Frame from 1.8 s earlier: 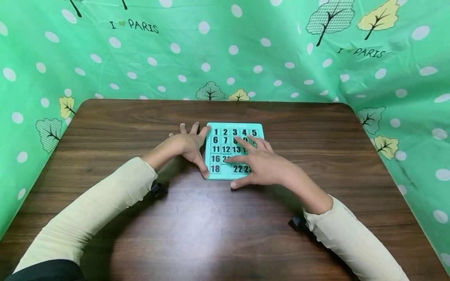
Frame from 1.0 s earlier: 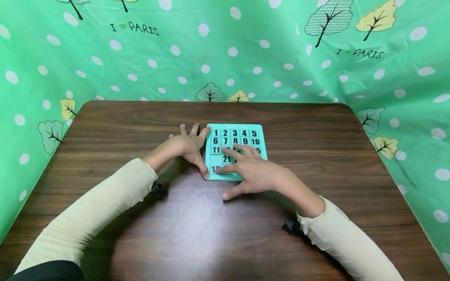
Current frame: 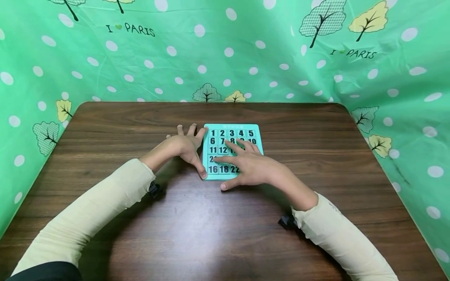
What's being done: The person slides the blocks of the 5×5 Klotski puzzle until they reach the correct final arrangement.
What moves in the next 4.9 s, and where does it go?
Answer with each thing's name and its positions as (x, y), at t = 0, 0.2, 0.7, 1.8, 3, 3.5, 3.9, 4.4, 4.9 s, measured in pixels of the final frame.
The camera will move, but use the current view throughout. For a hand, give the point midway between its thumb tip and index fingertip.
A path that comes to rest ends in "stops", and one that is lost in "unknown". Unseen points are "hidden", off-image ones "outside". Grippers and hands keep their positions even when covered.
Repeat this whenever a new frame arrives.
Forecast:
number 17 tile: hidden hidden (224, 159) (224, 169) (224, 169) (224, 159) stops
number 21 tile: (213, 159) (213, 159) (213, 159) (213, 159) (224, 159) (213, 159) stops
right hand: (224, 174) (227, 172) (235, 176) (230, 179) (227, 175) (236, 176) (238, 178) (234, 173) (226, 174)

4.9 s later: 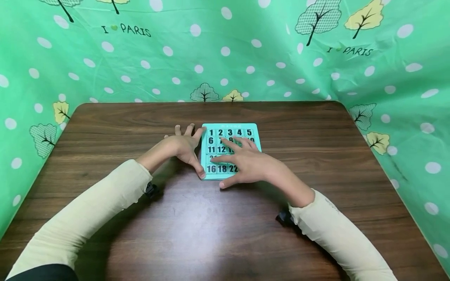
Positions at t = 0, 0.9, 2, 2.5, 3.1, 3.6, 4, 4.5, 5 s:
number 17 tile: (222, 159) (224, 158) (224, 158) (224, 158) (224, 158) (224, 158) (213, 159) stops
number 18 tile: (222, 169) (221, 168) (211, 169) (211, 169) (222, 169) stops
number 21 tile: (213, 159) (222, 163) (222, 163) (222, 168) (233, 169) stops
number 22 tile: (233, 169) (233, 169) (233, 169) (232, 159) stops
right hand: (224, 174) (231, 182) (238, 180) (231, 179) (227, 179) (227, 180) (226, 175) (230, 177) (233, 182)

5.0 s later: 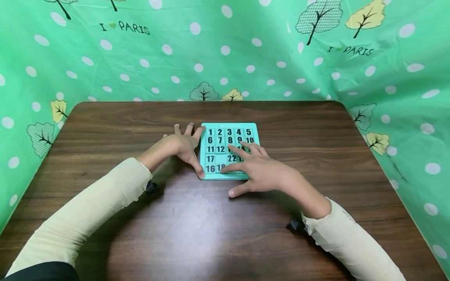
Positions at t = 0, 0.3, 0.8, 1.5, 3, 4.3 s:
number 17 tile: (210, 159) (210, 159) (210, 159) (221, 158) stops
number 18 tile: (221, 168) (227, 160) stops
number 22 tile: (232, 158) (232, 158) (232, 158) (229, 170) stops
number 24 tile: hidden (253, 168) (253, 168) hidden (253, 168) (243, 168)
right hand: (232, 182) (238, 177) (238, 174) (228, 173) (260, 184) (259, 180)

